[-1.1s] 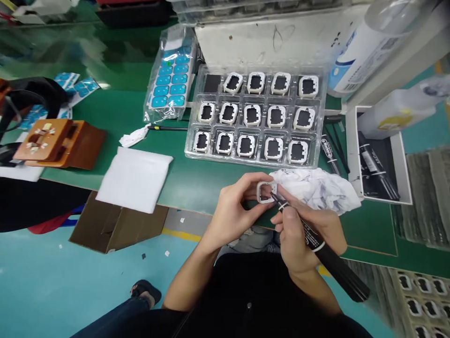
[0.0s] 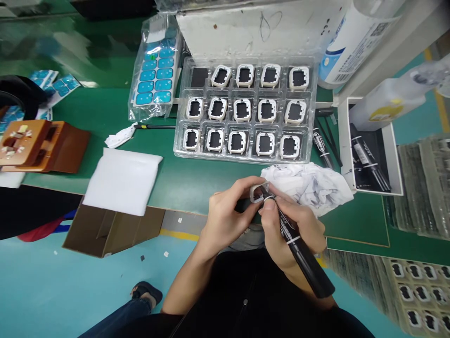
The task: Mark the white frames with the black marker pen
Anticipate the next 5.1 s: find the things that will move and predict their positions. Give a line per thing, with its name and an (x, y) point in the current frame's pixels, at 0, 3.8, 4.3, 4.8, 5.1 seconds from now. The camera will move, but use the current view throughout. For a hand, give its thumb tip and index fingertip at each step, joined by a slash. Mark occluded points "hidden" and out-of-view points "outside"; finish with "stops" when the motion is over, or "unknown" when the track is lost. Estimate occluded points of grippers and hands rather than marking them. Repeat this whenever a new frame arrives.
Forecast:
black marker pen: (298, 245) hidden hidden (306, 261) (304, 262)
white square frame: (259, 193) (196, 77) stops
white square frame: (221, 76) (235, 181) (236, 185) (240, 191) (248, 195)
left hand: (259, 198)/(265, 183) (246, 177)/(241, 168) (252, 193)/(239, 169) (259, 202)/(239, 182) (261, 208)/(252, 184)

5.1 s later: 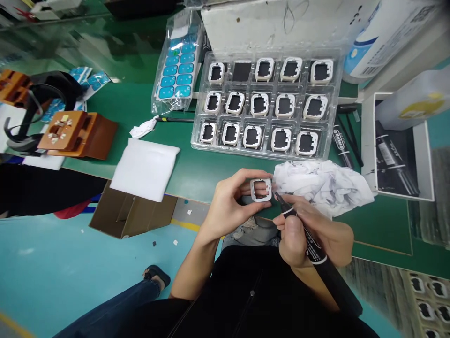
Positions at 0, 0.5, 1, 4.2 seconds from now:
black marker pen: (319, 257) (312, 242) (311, 239) (325, 248)
white square frame: (261, 190) (264, 191) (265, 192) (248, 76)
left hand: (274, 203)/(266, 178) (272, 199)/(266, 183) (271, 200)/(265, 183) (259, 95)/(249, 63)
right hand: (285, 216)/(289, 221) (276, 201)/(280, 203) (276, 201)/(280, 202) (291, 209)/(292, 207)

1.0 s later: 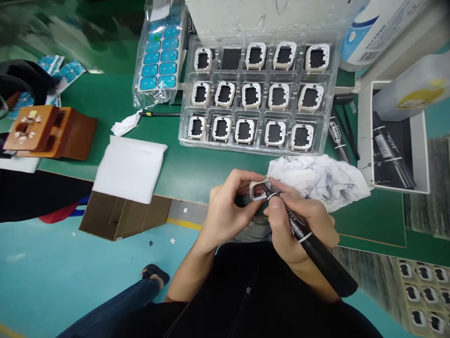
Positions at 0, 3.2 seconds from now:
black marker pen: (308, 240) (322, 247)
white square frame: (259, 190) (238, 61)
left hand: (266, 198)/(260, 180) (251, 84)/(238, 46)
right hand: (271, 200)/(274, 201) (287, 207)/(288, 205)

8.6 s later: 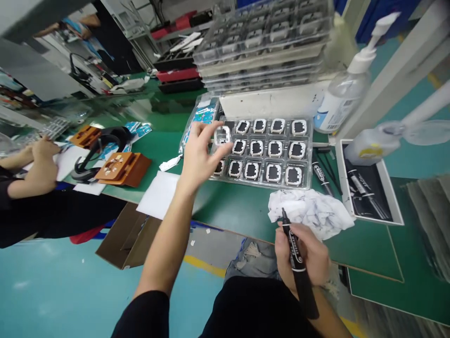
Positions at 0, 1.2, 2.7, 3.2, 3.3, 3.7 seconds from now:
black marker pen: hidden (293, 267) (266, 234) (271, 240) (270, 239) (276, 242)
white square frame: (259, 125) (259, 125) hidden hidden hidden (265, 221)
left hand: (235, 149)/(223, 126) (263, 129)/(256, 124) unknown

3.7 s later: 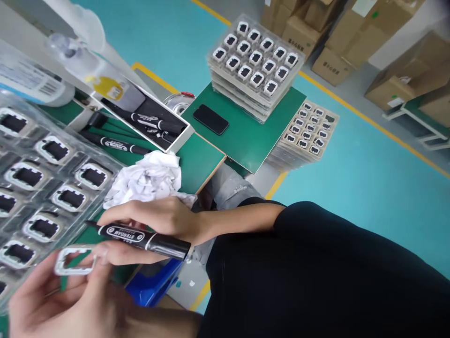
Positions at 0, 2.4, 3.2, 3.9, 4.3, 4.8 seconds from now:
black marker pen: (141, 240) hidden (129, 244) (131, 258) (135, 248) (149, 245)
white square frame: (75, 261) (100, 247) (91, 250) (71, 258) outside outside
left hand: (155, 283)/(129, 206) (119, 242)/(94, 238) (126, 237)/(93, 237) (111, 246)/(78, 246) outside outside

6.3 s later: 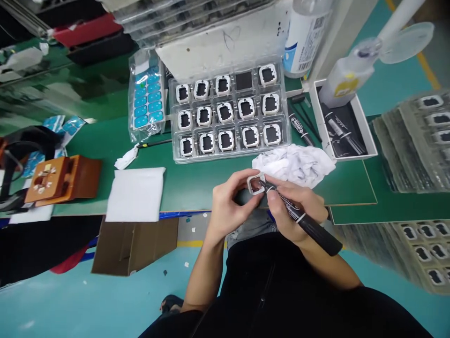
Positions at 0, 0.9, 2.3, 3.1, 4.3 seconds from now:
black marker pen: (301, 218) (287, 220) (299, 224) (307, 222) (304, 222)
white square frame: (256, 184) (257, 183) (253, 182) (232, 135) hidden
white square frame: (268, 75) (268, 75) (268, 75) (268, 75) (275, 62)
left hand: (262, 193)/(260, 173) (256, 191)/(260, 173) (262, 191)/(257, 173) (244, 145)/(233, 122) (266, 70)/(273, 58)
right hand: (268, 193)/(272, 195) (262, 188)/(261, 191) (267, 195)/(267, 201) (276, 194)/(286, 196) (277, 193)/(286, 196)

